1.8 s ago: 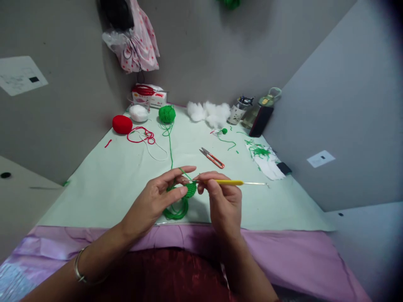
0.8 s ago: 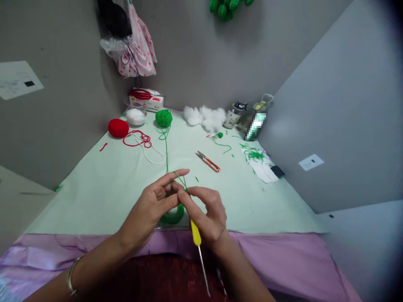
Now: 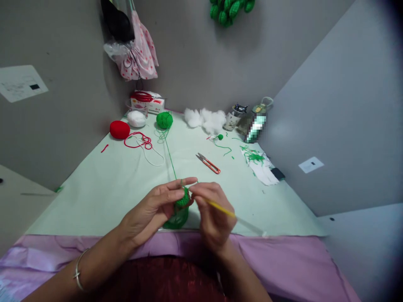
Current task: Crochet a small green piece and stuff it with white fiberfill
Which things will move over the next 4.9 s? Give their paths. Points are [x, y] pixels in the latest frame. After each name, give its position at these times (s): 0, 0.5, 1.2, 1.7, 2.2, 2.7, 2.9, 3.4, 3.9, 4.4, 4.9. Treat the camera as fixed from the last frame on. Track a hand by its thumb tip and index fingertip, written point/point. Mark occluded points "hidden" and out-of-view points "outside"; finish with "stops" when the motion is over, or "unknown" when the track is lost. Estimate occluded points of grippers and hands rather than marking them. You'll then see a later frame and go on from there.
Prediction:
yellow-handled crochet hook: [222, 209] [224, 185] [233, 205] [234, 200] [216, 217] [224, 186] [224, 182] [199, 238] [221, 207] [222, 195] [225, 181]
small green crochet piece: [183, 198] [189, 199] [182, 196] [181, 192] [184, 201] [187, 196] [184, 197] [185, 194] [185, 192] [189, 198] [192, 194]
loose coil of green yarn: [175, 216] [175, 216] [175, 216] [175, 216] [175, 216] [175, 216] [175, 216] [175, 216] [175, 216] [175, 216] [152, 174]
left hand: [189, 188]/[195, 179] [191, 195]/[197, 176] [189, 196]/[191, 175] [186, 188]/[188, 171] [189, 190]/[192, 175] [187, 191]/[193, 179] [187, 195]/[192, 179] [189, 194]/[188, 172] [191, 191]/[191, 172] [192, 193]/[196, 179] [196, 197]/[203, 167]
right hand: [199, 197]/[191, 190] [208, 184]/[200, 185] [206, 198]/[194, 195] [209, 194]/[199, 192] [196, 198]/[188, 191] [207, 185]/[200, 186] [212, 182]/[202, 188] [190, 205]/[180, 198] [194, 196]/[187, 190] [202, 188]/[194, 189] [216, 179]/[206, 183]

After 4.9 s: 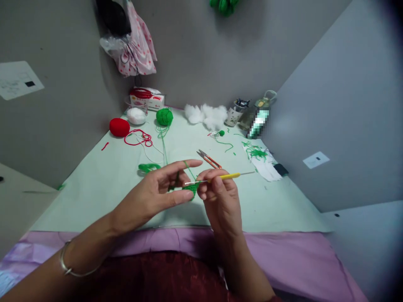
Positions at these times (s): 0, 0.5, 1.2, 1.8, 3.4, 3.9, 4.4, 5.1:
yellow-handled crochet hook: [225, 177] [231, 181] [228, 191] [229, 190] [205, 227] [226, 186] [245, 177] [237, 188]
small green crochet piece: [191, 190] [181, 192] [189, 195] [186, 192] [186, 190] [189, 192] [238, 191] [208, 203]
loose coil of green yarn: [150, 170] [164, 179] [164, 179] [164, 179] [164, 179] [135, 177] [109, 174] [121, 182]
left hand: [196, 193]/[202, 163] [188, 189]/[192, 169] [191, 188]/[194, 171] [190, 186]/[194, 171] [192, 185]/[195, 172] [195, 193]/[199, 180] [124, 116]/[117, 106] [169, 162]/[185, 200]
right hand: [215, 175]/[206, 179] [214, 181]/[203, 185] [207, 185]/[198, 186] [207, 185]/[200, 185] [191, 199]/[185, 191] [205, 184]/[197, 185] [245, 172]/[239, 179] [225, 186]/[216, 191]

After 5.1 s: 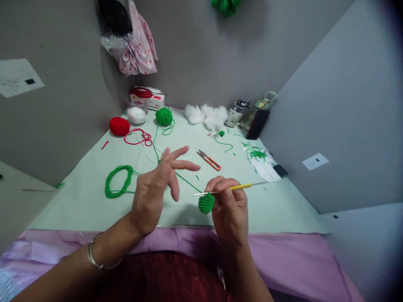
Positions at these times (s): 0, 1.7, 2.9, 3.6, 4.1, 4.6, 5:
yellow-handled crochet hook: [236, 188] [235, 182] [238, 183] [211, 232] [234, 202] [231, 193] [236, 180]
small green crochet piece: [207, 203] [210, 194] [196, 194] [189, 191] [194, 187] [195, 191] [192, 193]
right hand: [224, 186]/[216, 191] [225, 179]/[218, 182] [226, 180]/[216, 185] [199, 202]/[188, 196] [205, 191]/[197, 185] [211, 185]/[204, 183] [223, 179]/[213, 183]

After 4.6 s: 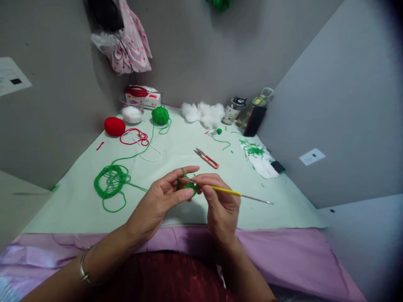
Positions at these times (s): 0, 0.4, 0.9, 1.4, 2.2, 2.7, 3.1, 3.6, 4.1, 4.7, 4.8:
yellow-handled crochet hook: [226, 191] [231, 178] [231, 204] [204, 225] [234, 180] [239, 201] [203, 226] [230, 184] [232, 213] [235, 191] [229, 196]
right hand: [206, 183]/[199, 182] [218, 177]/[208, 182] [207, 193]/[197, 187] [195, 195]/[188, 187] [218, 180]/[207, 182] [211, 191]/[202, 187] [196, 196]/[189, 188] [210, 181]/[202, 180] [209, 198]/[197, 193] [214, 186]/[204, 185] [206, 187]/[198, 184]

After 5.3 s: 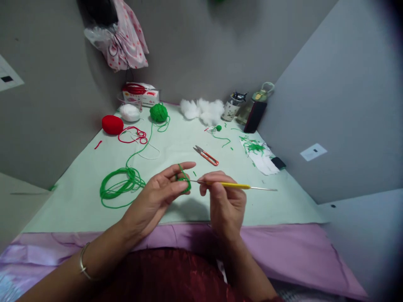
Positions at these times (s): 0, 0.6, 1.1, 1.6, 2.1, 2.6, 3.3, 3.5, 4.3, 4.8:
yellow-handled crochet hook: [234, 185] [237, 181] [210, 228] [208, 222] [228, 186] [235, 202] [215, 214] [228, 206] [233, 200] [234, 188]
small green crochet piece: [185, 185] [185, 186] [191, 191] [188, 186] [190, 190] [184, 187] [187, 184] [185, 186] [184, 185] [190, 190]
right hand: [211, 181]/[202, 179] [217, 180]/[206, 180] [197, 198]/[188, 190] [195, 195]/[189, 186] [207, 182]/[200, 180] [206, 192]/[195, 186] [196, 193]/[191, 184] [204, 191]/[199, 184] [207, 191]/[197, 184] [213, 184]/[204, 184]

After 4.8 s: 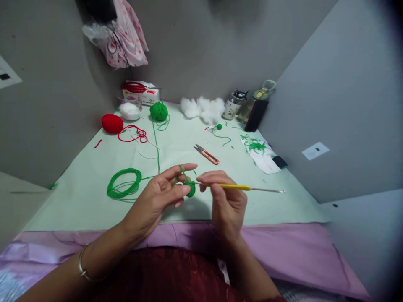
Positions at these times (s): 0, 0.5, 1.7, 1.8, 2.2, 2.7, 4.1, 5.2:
yellow-handled crochet hook: [234, 187] [229, 181] [233, 177] [237, 186] [239, 186] [244, 205] [239, 184] [215, 224]
small green crochet piece: [190, 189] [191, 194] [184, 186] [183, 184] [183, 185] [184, 184] [182, 182] [191, 195]
left hand: [193, 183]/[196, 164] [194, 188]/[198, 168] [190, 186]/[193, 166] [189, 185]/[192, 167] [185, 186]/[190, 164] [187, 186]/[193, 172] [188, 178]/[193, 166] [193, 183]/[194, 164]
right hand: [213, 183]/[203, 183] [213, 180]/[204, 181] [218, 178]/[206, 179] [214, 183]/[203, 181] [217, 184]/[204, 182] [212, 197]/[201, 191] [215, 181]/[206, 179] [201, 196]/[191, 188]

